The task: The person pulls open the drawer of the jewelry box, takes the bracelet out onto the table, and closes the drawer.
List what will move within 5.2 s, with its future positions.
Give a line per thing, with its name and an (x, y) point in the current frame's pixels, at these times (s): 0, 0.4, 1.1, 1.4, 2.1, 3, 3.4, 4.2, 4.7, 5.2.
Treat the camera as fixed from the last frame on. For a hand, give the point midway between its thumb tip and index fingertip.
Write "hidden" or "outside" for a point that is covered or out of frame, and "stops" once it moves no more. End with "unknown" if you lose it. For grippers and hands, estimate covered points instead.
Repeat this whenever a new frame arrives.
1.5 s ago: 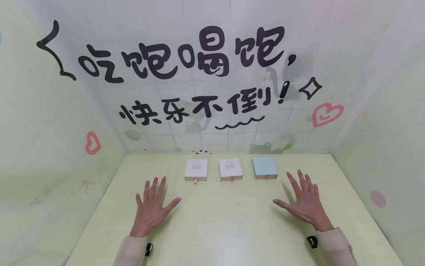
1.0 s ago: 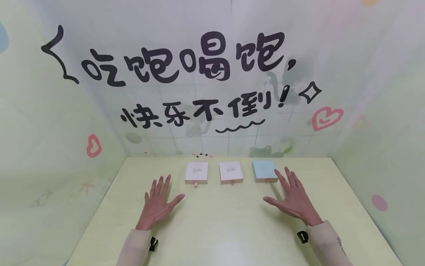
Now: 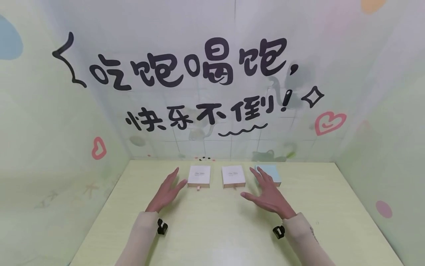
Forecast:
pale pink jewelry box with drawer: (199, 176) (199, 176) (199, 176) (199, 176) (199, 176) (198, 178) (197, 182) (193, 191) (193, 196) (192, 202)
left hand: (176, 173) (177, 168) (182, 162) (186, 161) (187, 165) (184, 169) (180, 175) (176, 191) (176, 199) (177, 205)
right hand: (240, 180) (233, 181) (216, 178) (208, 178) (200, 179) (201, 180) (201, 181) (199, 184) (198, 188) (197, 191)

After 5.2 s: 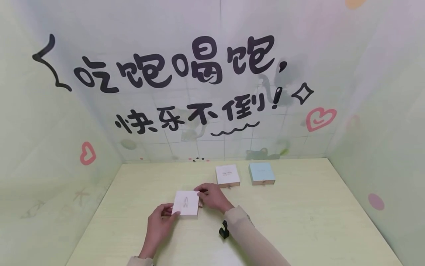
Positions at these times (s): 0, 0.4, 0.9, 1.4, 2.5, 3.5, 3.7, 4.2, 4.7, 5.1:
left hand: (170, 208) (171, 205) (181, 197) (188, 201) stops
right hand: (190, 192) (191, 189) (193, 189) (195, 200) (195, 206) (199, 205) (200, 205) (203, 205) (207, 205) (209, 205)

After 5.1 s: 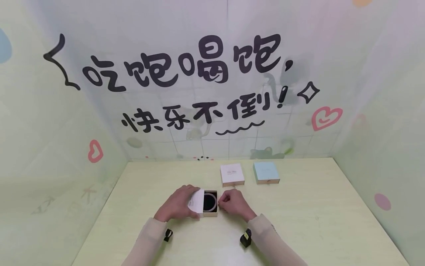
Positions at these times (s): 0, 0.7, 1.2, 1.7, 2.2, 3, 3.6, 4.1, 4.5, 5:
right hand: (214, 204) (218, 204) (220, 203) (219, 202) (215, 195) (201, 203) stops

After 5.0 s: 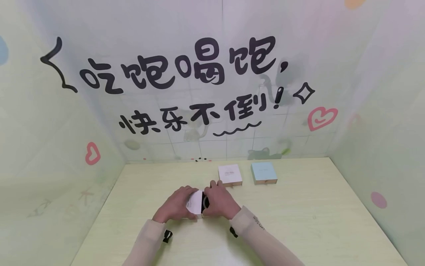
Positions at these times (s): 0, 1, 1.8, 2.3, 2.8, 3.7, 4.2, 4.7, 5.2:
gray bangle bracelet: (209, 203) (201, 223) (200, 243) stops
right hand: (200, 204) (193, 221) (190, 246) (189, 247) (190, 239) (205, 206) (214, 193) (216, 200) (217, 203)

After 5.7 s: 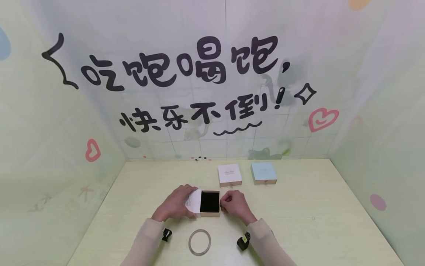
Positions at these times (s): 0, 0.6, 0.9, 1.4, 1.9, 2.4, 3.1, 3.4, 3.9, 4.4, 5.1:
pale pink jewelry box with drawer: (198, 202) (198, 203) (197, 203) (195, 203) (193, 202) (190, 203) stops
left hand: (191, 203) (191, 203) (191, 203) (191, 203) (191, 203) (191, 203) (191, 202) (188, 195) (174, 201) (175, 205) (176, 201)
right hand: (216, 203) (214, 202) (213, 202) (209, 202) (204, 202) (197, 203) (196, 199) (196, 192) (190, 197) stops

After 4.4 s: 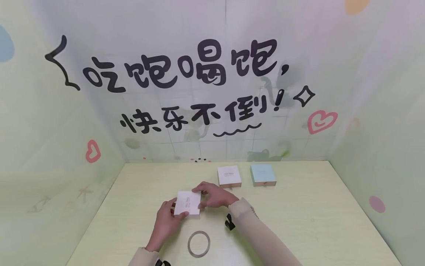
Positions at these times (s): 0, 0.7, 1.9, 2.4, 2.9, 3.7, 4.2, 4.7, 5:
left hand: (175, 205) (176, 202) (174, 193) (174, 193) (174, 192) (190, 170) (205, 165) (215, 166) (216, 169)
right hand: (190, 199) (192, 198) (195, 207) (194, 208) (195, 202) (220, 176) (230, 175) stops

